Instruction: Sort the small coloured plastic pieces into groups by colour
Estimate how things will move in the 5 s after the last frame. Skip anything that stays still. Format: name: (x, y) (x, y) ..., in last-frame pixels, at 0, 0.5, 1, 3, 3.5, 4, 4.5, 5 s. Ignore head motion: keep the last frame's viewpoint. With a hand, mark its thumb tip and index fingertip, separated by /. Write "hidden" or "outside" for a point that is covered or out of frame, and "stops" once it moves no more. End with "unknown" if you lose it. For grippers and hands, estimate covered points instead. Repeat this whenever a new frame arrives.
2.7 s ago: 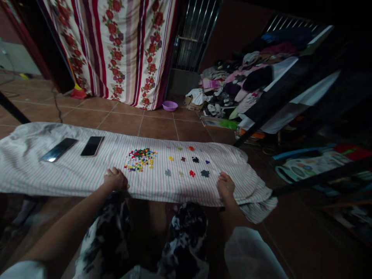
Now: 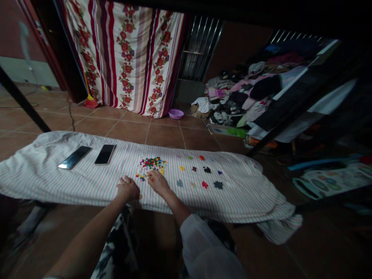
right hand: (149, 179)/(147, 178) (192, 178)/(188, 174) (238, 196)/(232, 190) unknown

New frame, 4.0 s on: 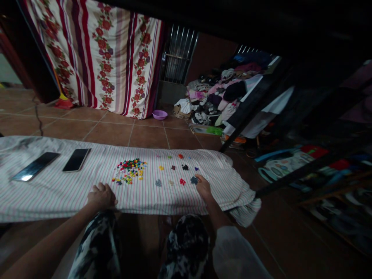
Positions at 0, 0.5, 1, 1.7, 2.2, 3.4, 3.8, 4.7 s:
right hand: (197, 181)/(193, 176) (200, 181)/(196, 176) (178, 170)/(175, 168) (132, 176)/(128, 177) (132, 175)/(129, 176) (182, 179)/(179, 177) (199, 182)/(196, 180) (199, 182)/(196, 178)

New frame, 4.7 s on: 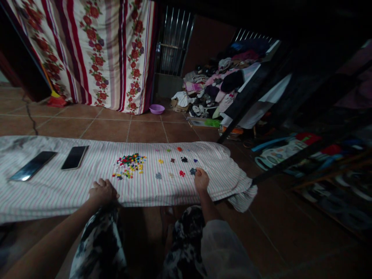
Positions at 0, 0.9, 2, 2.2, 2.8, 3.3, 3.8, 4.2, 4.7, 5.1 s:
pile of mixed coloured plastic pieces: (131, 164) (131, 164) (131, 164) (131, 164) (131, 164) (131, 164) (131, 164) (127, 167) (124, 169) (123, 167)
right hand: (199, 173)/(195, 169) (183, 167)/(181, 165) (143, 179)/(140, 179) (137, 175)/(133, 172) (138, 169)/(133, 165) (143, 165)/(141, 160) (144, 156)/(141, 154) (126, 159)/(126, 156) (124, 180)/(122, 172) (129, 169)/(126, 167)

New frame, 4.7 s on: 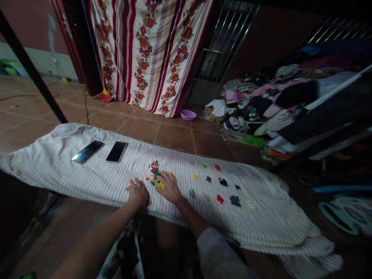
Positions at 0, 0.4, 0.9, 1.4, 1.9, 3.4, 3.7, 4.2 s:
pile of mixed coloured plastic pieces: (157, 176) (156, 174) (163, 174) (162, 176) (161, 177) (165, 174) stops
right hand: (155, 188)/(155, 178) (161, 176)/(158, 174) (142, 171)/(145, 166) (155, 180)/(153, 179) (167, 187)/(166, 181) (154, 173)/(151, 174) (153, 172)/(151, 174) (150, 174)/(149, 175)

